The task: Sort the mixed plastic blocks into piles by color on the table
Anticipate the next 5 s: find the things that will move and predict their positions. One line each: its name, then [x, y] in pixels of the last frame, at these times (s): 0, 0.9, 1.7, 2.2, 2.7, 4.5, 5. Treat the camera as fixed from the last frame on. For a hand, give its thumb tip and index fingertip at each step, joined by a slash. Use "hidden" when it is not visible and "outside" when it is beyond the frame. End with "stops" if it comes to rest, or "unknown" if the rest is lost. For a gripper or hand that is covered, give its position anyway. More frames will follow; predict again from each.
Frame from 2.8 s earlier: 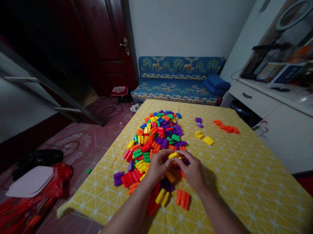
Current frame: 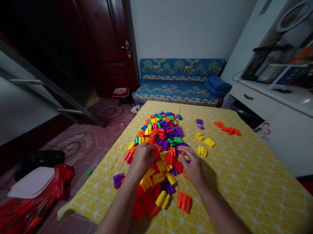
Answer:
bunch of green plastic blocks: hidden [149, 158] [163, 154] [237, 146] [240, 147] stops
left hand: [154, 153]/[159, 149] [150, 162]/[153, 156] [163, 149]/[162, 159] [164, 153]/[167, 152] [163, 153]/[166, 152] [159, 153]/[164, 149] [159, 154]/[163, 149]
right hand: [181, 153]/[177, 150] [175, 146]/[172, 137] [164, 159]/[164, 156] [237, 144]/[240, 148] [251, 147]/[250, 144] [233, 148]/[232, 147] [171, 157]/[167, 142]

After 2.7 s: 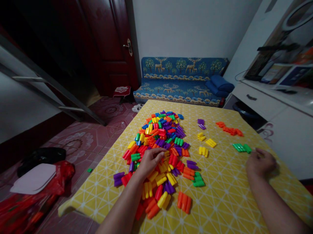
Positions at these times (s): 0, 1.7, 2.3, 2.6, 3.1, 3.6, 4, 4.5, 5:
purple plastic block: hidden hidden hidden [166, 152] [190, 146] [209, 123] stops
right hand: [254, 148]/[252, 145] [235, 150]/[234, 148] [172, 157]/[168, 142] [168, 155]/[163, 148] [187, 144]/[187, 144] [209, 128]/[209, 123] [188, 143]/[186, 139] [173, 155]/[171, 145] [168, 161]/[166, 152]

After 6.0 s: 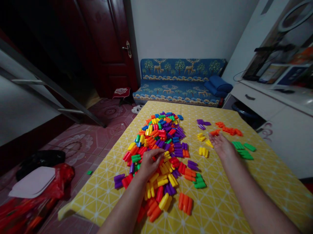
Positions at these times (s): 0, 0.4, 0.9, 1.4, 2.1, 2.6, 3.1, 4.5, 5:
yellow plastic block: [167, 155] [167, 155] [167, 155] [176, 150] [207, 148] stops
red plastic block: hidden hidden hidden [175, 170] [175, 170] [173, 157] [195, 155] [252, 174] [252, 174]
purple plastic block: [193, 165] [193, 165] [193, 165] [193, 165] [193, 165] [193, 165] [193, 165] hidden [172, 163]
left hand: [162, 155]/[166, 153] [162, 154]/[166, 153] [159, 153]/[162, 150] [159, 151]/[162, 150] [160, 152]/[163, 151] [172, 165]/[170, 152] [169, 161]/[170, 161] [171, 162]/[171, 154] [172, 164]/[171, 156]
right hand: [218, 131]/[213, 134] [194, 144]/[193, 142] [169, 159]/[167, 150] [178, 150]/[179, 148] [182, 166]/[177, 155] [174, 159]/[174, 150] [198, 155]/[198, 153] [174, 159]/[172, 156] [172, 169]/[168, 156]

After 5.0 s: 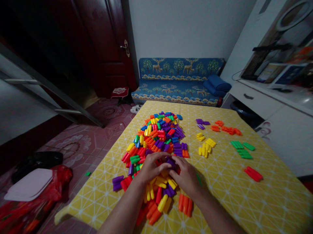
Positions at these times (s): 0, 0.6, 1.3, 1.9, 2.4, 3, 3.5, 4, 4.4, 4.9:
purple plastic block: [172, 163] [208, 123] stops
purple plastic block: hidden [178, 147] [178, 147] [179, 147] [196, 121] stops
purple plastic block: hidden hidden [179, 153] [179, 153] [179, 153] [192, 134] hidden hidden hidden hidden
small purple plastic block: hidden hidden hidden hidden [177, 145] [177, 145] [177, 145] [177, 145] [178, 146] [194, 121]
left hand: [171, 164]/[171, 156] [168, 159]/[170, 154] stops
right hand: [172, 169]/[168, 156] [203, 125]/[208, 123] [189, 160]/[185, 155] [182, 145]/[179, 144] [190, 132]/[191, 131] [187, 136]/[189, 133] [190, 131]/[192, 130] [188, 129]/[188, 128] [178, 148]/[176, 144] [195, 132]/[194, 128]

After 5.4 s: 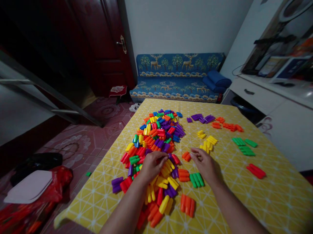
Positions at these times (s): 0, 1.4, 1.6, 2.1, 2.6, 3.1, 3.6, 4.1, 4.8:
red plastic block: hidden hidden hidden hidden hidden hidden hidden outside [162, 168]
left hand: [167, 157]/[170, 157] [167, 158]/[171, 159] [168, 158]/[171, 158] [169, 155]/[169, 157] [169, 155]/[169, 156] [165, 148]/[170, 153] [134, 160]/[136, 157] [138, 200]/[139, 180] [166, 149]/[167, 147]
right hand: [192, 154]/[191, 150] [189, 152]/[189, 154] [190, 153]/[189, 154] [192, 155]/[189, 155] [184, 161]/[182, 152] [187, 157]/[186, 155] stops

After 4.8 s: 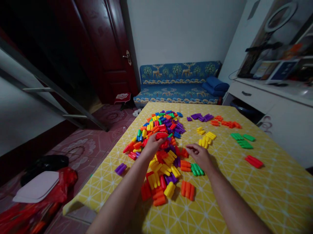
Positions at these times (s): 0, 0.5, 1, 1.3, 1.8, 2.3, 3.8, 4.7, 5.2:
red plastic block: [161, 136] [179, 147] [250, 153] [247, 155] [244, 149] stops
red plastic block: hidden hidden [166, 137] [164, 137] [179, 149] [234, 144] [243, 154] [244, 157] [244, 157]
orange plastic block: [185, 166] [185, 166] [185, 166] [185, 166] [185, 166] [185, 166] [185, 166] [183, 154] [180, 146]
left hand: [167, 139]/[168, 138] [179, 157]/[179, 156] [166, 139]/[167, 133] [168, 141]/[169, 137] [178, 149]/[177, 154] [172, 143]/[173, 147] [172, 155]/[173, 153] [167, 149]/[172, 147] [175, 154]/[177, 142]
right hand: [187, 149]/[186, 147] [180, 152]/[175, 145] [252, 155]/[248, 147] [244, 155]/[246, 150] [184, 156]/[181, 142] [230, 145]/[233, 139] [239, 151]/[237, 150] [181, 157]/[177, 148] [177, 145]/[175, 140]

